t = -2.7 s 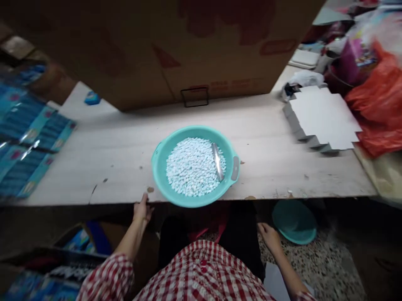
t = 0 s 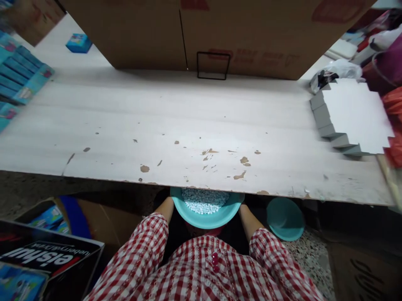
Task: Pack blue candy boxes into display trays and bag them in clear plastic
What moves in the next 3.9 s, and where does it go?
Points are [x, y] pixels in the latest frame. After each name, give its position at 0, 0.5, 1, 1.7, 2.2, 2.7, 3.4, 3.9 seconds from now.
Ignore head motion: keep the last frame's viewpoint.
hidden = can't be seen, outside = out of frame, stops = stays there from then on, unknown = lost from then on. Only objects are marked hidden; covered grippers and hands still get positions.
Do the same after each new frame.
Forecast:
metal scoop: [202, 197] [202, 197] [202, 197] [202, 197] [202, 197] [210, 192] [213, 195] hidden
open cardboard carton with black printed side: [44, 268] [44, 268] [44, 268] [14, 288] outside stops

